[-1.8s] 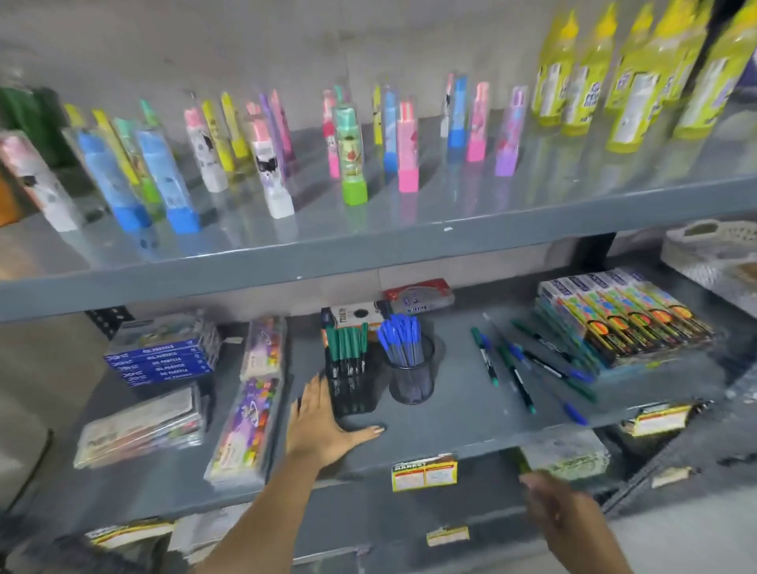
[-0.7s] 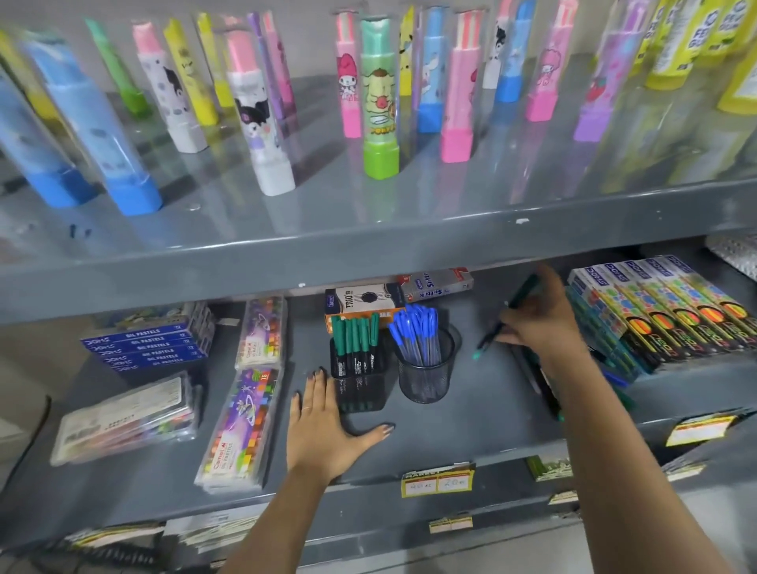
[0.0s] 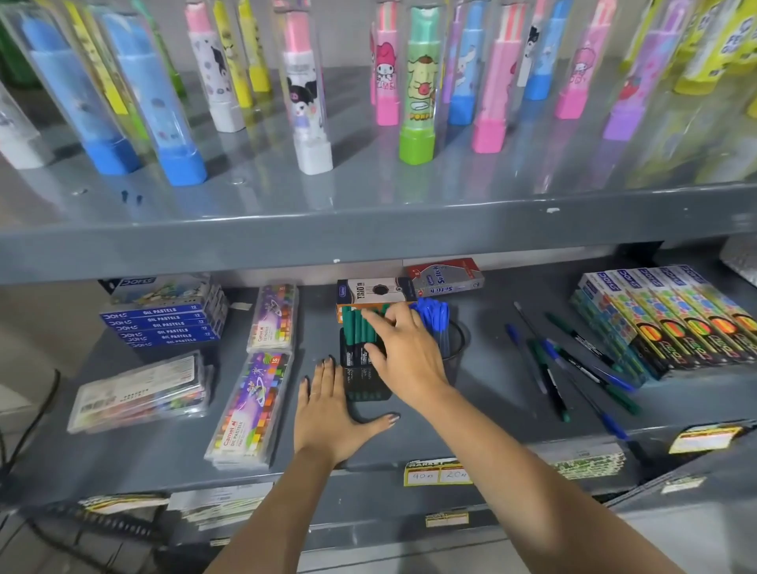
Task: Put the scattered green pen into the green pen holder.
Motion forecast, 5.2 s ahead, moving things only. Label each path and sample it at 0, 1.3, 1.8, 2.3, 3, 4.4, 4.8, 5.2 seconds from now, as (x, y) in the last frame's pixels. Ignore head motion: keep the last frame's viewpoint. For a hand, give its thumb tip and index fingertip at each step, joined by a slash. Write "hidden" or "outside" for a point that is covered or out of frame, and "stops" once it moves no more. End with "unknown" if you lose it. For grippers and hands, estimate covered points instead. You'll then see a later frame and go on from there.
green pen: (550, 381) (393, 301) (381, 327) hidden hidden hidden hidden hidden
green pen: (596, 380) (596, 380) (596, 380) (574, 357) (537, 318) hidden hidden hidden
green pen: (580, 340) (580, 340) (580, 340) (580, 340) hidden hidden (555, 326) (497, 327)
right hand: (367, 344)/(368, 306) (392, 301)/(404, 259) (379, 334)/(378, 296) (588, 364)/(592, 368) (545, 308)/(527, 298) (563, 330)/(565, 324) (578, 341)/(576, 338) (453, 258)/(453, 242)

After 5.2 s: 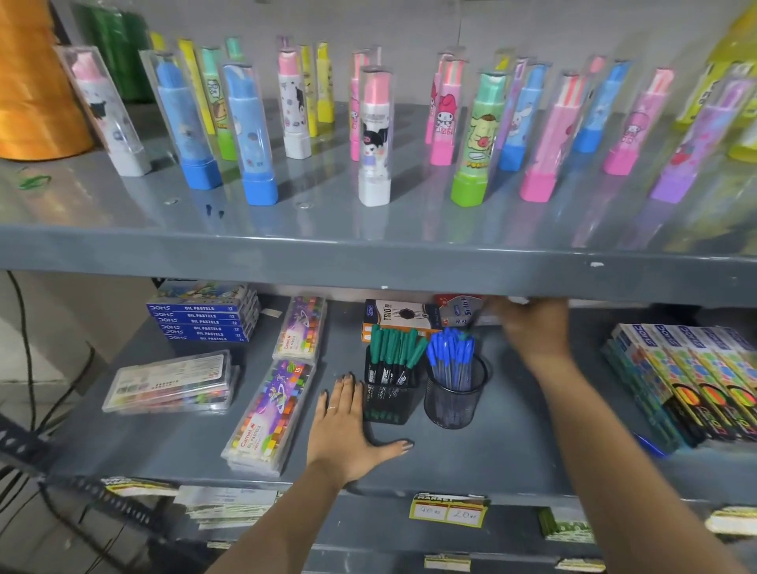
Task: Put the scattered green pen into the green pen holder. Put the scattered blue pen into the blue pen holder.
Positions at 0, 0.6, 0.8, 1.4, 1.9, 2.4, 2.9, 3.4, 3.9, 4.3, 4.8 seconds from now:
green pen: (530, 368) (410, 354) hidden hidden hidden hidden hidden hidden hidden hidden hidden
blue ballpoint pen: (551, 404) (551, 404) (543, 390) (519, 345) (466, 360) hidden hidden hidden hidden hidden hidden
blue ballpoint pen: (625, 469) (625, 469) (625, 469) (625, 469) (625, 469) (568, 413) (525, 372) (479, 349) (478, 367) stops
blue ballpoint pen: (570, 383) (570, 383) (570, 383) (570, 383) (570, 383) (570, 383) (570, 383) (570, 383) (570, 383) (557, 369) (504, 321)
right hand: (486, 292)/(488, 277) (408, 354)/(414, 335) (516, 354)/(511, 347) (533, 335)/(552, 303) (459, 362)/(467, 334) (601, 444)/(613, 438) (543, 388)/(517, 365) (475, 334)/(484, 317) (489, 341)/(509, 325) (568, 406)/(573, 403) (538, 301)/(544, 314)

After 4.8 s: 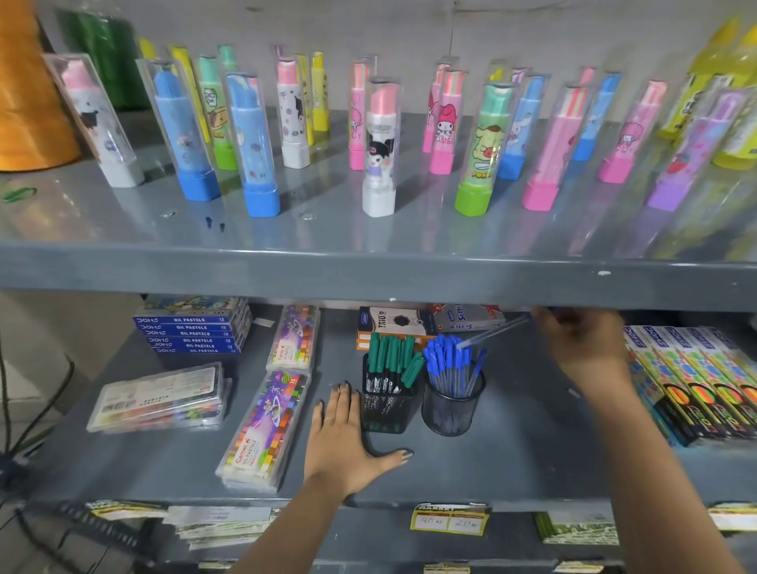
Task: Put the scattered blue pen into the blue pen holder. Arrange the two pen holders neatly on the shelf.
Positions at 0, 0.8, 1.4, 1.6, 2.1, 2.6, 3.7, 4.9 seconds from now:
blue ballpoint pen: (503, 328) (467, 364) hidden hidden hidden hidden hidden hidden
blue ballpoint pen: (630, 436) (630, 436) (609, 420) (606, 416) (587, 397) (475, 361) (484, 381) hidden
square black mesh holder of green pens: (389, 402) (389, 402) (389, 402) (389, 402) (389, 402) (389, 402) (388, 412) (392, 454)
round black mesh holder of blue pens: (451, 402) (451, 402) (451, 402) (451, 402) (451, 402) (451, 402) (460, 417) (475, 460)
left hand: (409, 448)/(353, 383) (409, 448)/(353, 383) (410, 448)/(354, 383) (410, 448)/(354, 383) (409, 449)/(353, 384) (411, 448)/(352, 382) (414, 423)/(383, 366) (424, 462)/(384, 393)
right hand: (534, 306)/(540, 320) (480, 344)/(479, 331) (602, 447)/(609, 434) (627, 451)/(639, 443) (613, 402)/(618, 384) (486, 334)/(504, 323) (439, 423)/(493, 350) (456, 474)/(534, 384)

